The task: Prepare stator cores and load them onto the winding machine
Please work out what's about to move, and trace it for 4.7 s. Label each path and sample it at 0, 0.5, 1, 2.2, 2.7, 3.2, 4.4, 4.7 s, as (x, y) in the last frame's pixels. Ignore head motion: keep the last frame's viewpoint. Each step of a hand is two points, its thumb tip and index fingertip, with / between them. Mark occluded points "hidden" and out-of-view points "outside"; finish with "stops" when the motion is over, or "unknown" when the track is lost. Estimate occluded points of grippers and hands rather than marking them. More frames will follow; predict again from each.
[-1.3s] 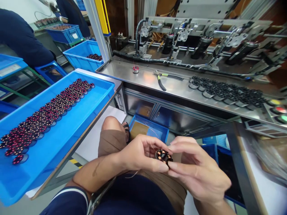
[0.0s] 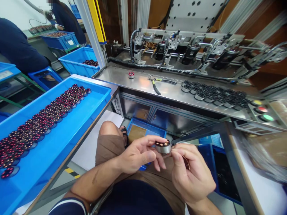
copper-wound stator core: (163, 146) (165, 156) (164, 154) (166, 156) (166, 153) (168, 151) (169, 152) (171, 152)
left hand: (155, 157)/(166, 145) (163, 165)/(161, 150) (168, 169)/(163, 147) (166, 157)/(168, 156) (163, 168)/(158, 145) (168, 163)/(174, 151) (171, 161)/(180, 156) (178, 176)/(160, 145)
right hand: (174, 152)/(172, 155) (176, 158)/(174, 160) (171, 149)/(168, 159) (174, 168)/(182, 150) (180, 157)/(179, 158) (186, 160)/(184, 162) (190, 157)/(190, 163) (190, 151)/(191, 162)

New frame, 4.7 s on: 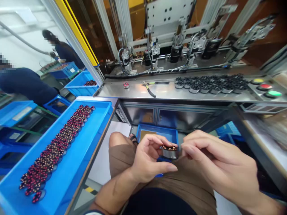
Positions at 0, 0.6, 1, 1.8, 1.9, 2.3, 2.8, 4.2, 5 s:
copper-wound stator core: (170, 151) (165, 140) (167, 144) (166, 151) (167, 152) (163, 152) (157, 163) (138, 138) (156, 145)
green and black wire cutters: (152, 86) (152, 86) (152, 86) (152, 86) (152, 86) (152, 86) (152, 86) (168, 149) (174, 170)
left hand: (180, 174)/(160, 147) (168, 155)/(154, 140) (171, 161)/(159, 145) (173, 166)/(170, 143) (174, 168)/(171, 146) (168, 158)/(170, 147) (163, 176)/(165, 161) (142, 143)/(141, 131) (163, 154)/(159, 139)
right hand: (184, 147)/(187, 157) (171, 151)/(172, 165) (181, 148)/(162, 151) (179, 161)/(178, 161) (179, 158)/(179, 162) (193, 163)/(188, 154) (189, 159)/(176, 157) (168, 156)/(164, 140) (176, 178)/(168, 160)

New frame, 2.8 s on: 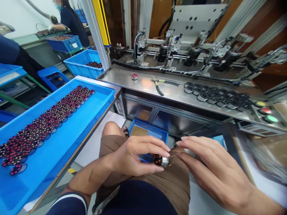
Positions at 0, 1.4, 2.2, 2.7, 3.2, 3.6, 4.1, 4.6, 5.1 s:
copper-wound stator core: (161, 159) (142, 131) (161, 142) (158, 146) (159, 147) (160, 148) (161, 148) (163, 151) (163, 151)
green and black wire cutters: (161, 84) (168, 148) (171, 169) (170, 167) (170, 167) (170, 168) (170, 167) stops
left hand: (165, 173)/(171, 160) (147, 138)/(146, 126) (167, 152)/(165, 137) (162, 147)/(163, 142) (162, 150)/(165, 144) (162, 151)/(166, 144) (164, 152)/(168, 146) (166, 156)/(170, 149) (166, 155)/(170, 149)
right hand: (191, 162)/(179, 157) (165, 155)/(164, 139) (169, 176)/(168, 158) (168, 174)/(167, 156) (169, 174)/(167, 157) (171, 175)/(167, 158) (171, 175)/(169, 158) (169, 171)/(168, 153) (170, 173)/(170, 155)

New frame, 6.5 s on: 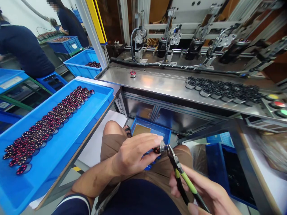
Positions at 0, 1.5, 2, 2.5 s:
left hand: (158, 154)/(165, 142) (159, 154)/(164, 149) stops

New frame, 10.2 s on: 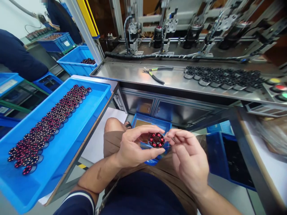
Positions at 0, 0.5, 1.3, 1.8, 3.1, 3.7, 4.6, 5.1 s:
red-wound stator core: (157, 140) (160, 143) (159, 145) (165, 148) (172, 146) (171, 145) (170, 144) (169, 150)
left hand: (165, 153)/(162, 132) (167, 157)/(167, 136) (164, 158)/(167, 139) (173, 166)/(173, 142) (180, 171)/(171, 139) (160, 154)/(158, 145) (175, 160)/(169, 136) (171, 172)/(167, 146)
right hand: (172, 143)/(175, 136) (171, 146)/(169, 148) (172, 153)/(173, 155) (176, 159)/(183, 147) (184, 148)/(183, 153) (181, 143)/(181, 149) (177, 138)/(173, 147) (180, 153)/(179, 153)

